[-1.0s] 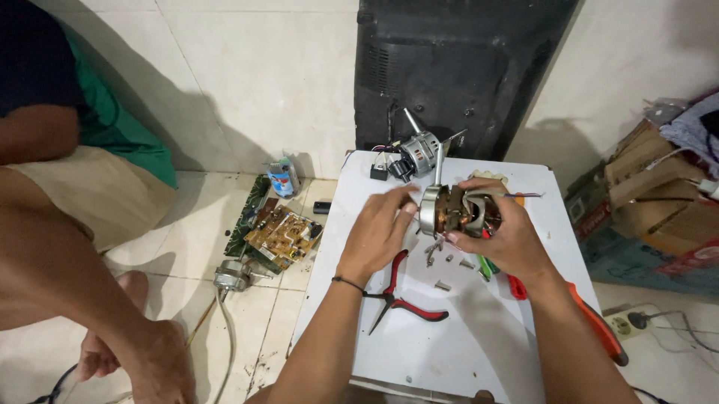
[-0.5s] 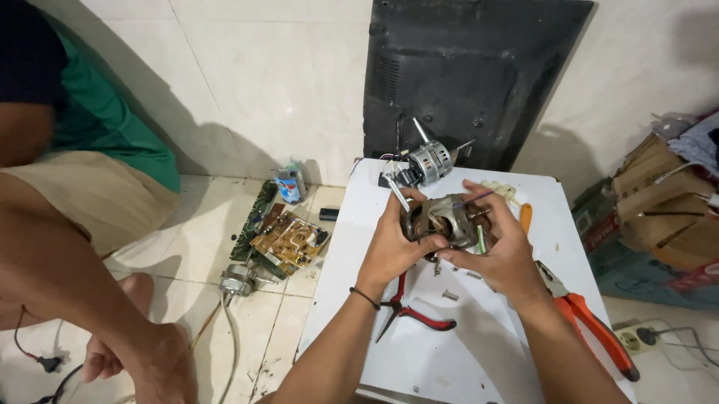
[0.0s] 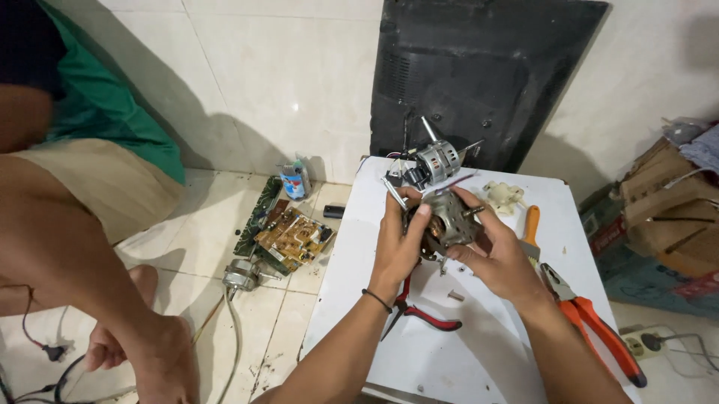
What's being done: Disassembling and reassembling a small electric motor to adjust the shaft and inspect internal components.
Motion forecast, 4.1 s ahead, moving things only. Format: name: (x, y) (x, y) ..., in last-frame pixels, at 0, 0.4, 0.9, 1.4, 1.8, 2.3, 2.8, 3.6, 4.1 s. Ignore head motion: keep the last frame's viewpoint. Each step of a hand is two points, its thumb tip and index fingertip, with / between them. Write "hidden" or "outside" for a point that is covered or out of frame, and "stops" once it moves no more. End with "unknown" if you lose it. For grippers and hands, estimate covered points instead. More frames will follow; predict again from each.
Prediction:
small metal electric motor with dark core: (446, 220) (440, 227) (454, 235) (466, 229) (494, 231) (478, 226) (441, 215) (444, 214) (456, 210)
left hand: (426, 206)/(420, 197) (442, 223)/(423, 197) (471, 258)/(442, 188) (434, 205)/(457, 200) (468, 210)/(484, 207) (448, 197)/(473, 203) (402, 186)/(437, 181) (432, 192)/(447, 181) (488, 225)/(407, 148)
right hand: (442, 254)/(456, 192) (425, 262)/(452, 192) (503, 193)/(446, 209) (504, 224)/(474, 193) (530, 222)/(500, 206) (513, 214)/(484, 204) (461, 223)/(462, 189) (469, 220)/(459, 187) (466, 219)/(469, 189)

